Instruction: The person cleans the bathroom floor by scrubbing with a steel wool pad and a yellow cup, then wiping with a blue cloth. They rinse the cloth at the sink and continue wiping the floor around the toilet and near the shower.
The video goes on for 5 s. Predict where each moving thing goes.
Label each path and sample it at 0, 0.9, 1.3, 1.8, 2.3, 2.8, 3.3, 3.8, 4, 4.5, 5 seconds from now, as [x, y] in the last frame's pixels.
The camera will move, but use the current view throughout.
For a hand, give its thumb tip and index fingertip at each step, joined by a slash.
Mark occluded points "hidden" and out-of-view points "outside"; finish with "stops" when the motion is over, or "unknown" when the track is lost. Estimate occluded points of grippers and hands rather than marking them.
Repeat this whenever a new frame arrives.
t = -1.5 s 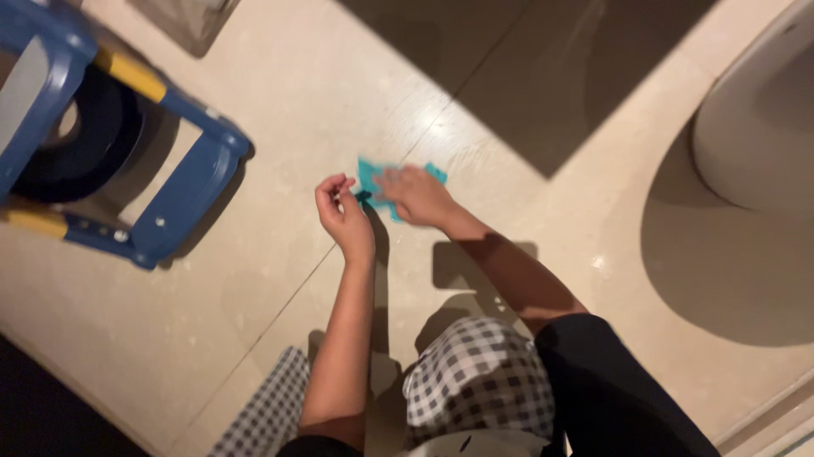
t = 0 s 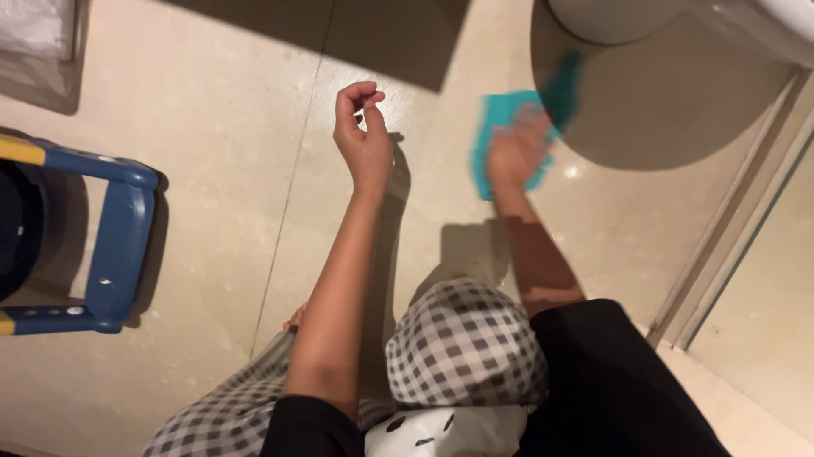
turquoise cleaning cloth: [516, 131] [455, 201] [516, 302] [489, 225] [563, 310] [399, 278] [554, 384] [541, 154] [449, 168] [520, 173] [459, 153]
left hand: [370, 105]/[374, 92] [490, 97]/[502, 91] [466, 109]/[473, 104] [460, 156]/[471, 152] [479, 185]/[489, 184] [509, 252]/[521, 252] [470, 267]/[476, 261] [425, 248]/[425, 209] [429, 273]/[427, 236] [434, 213]/[430, 200] [440, 88]/[429, 65]
right hand: [496, 138]/[512, 124] [445, 225]/[448, 210] [563, 329]/[566, 324] [457, 241]/[486, 224] [536, 309]/[566, 315] [405, 291]/[418, 266] [539, 358]/[565, 381] [511, 166]/[540, 143] [440, 193]/[447, 161] [499, 189]/[520, 164] [463, 151]/[470, 122]

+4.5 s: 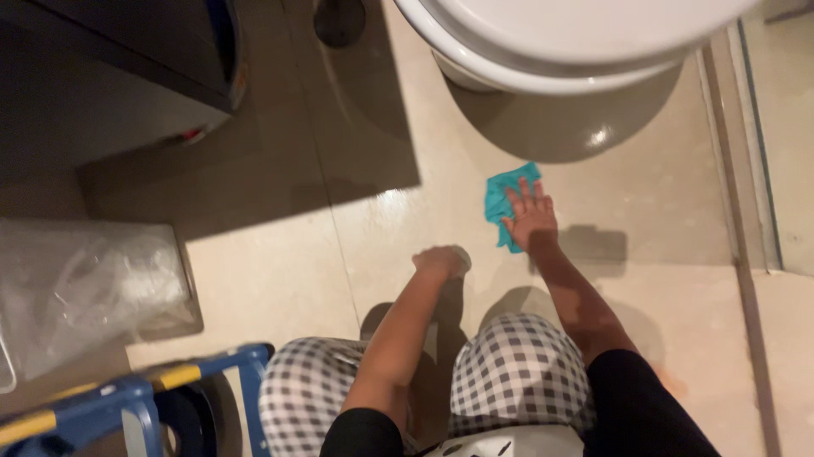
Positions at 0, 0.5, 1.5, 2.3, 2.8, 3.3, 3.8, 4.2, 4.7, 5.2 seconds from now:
turquoise cleaning cloth: [509, 201] [450, 215] [396, 28] [289, 4] [313, 139] [368, 166] [398, 66] [346, 3] [335, 203] [323, 32]
left hand: [457, 269]/[450, 259] [404, 187]/[391, 174] [391, 130]/[369, 108] [387, 159]/[369, 133] [375, 179]/[371, 171] [290, 183]/[290, 181] [304, 204]/[302, 199] [299, 249]/[290, 246] [303, 197]/[303, 194] [296, 229]/[300, 229]
right hand: [500, 222]/[505, 194] [451, 213]/[445, 189] [377, 53]/[393, 14] [285, 31]/[284, 17] [301, 152]/[287, 143] [372, 164]/[369, 154] [388, 88]/[390, 51] [340, 40]/[340, 13] [346, 204]/[338, 197] [351, 88]/[349, 76]

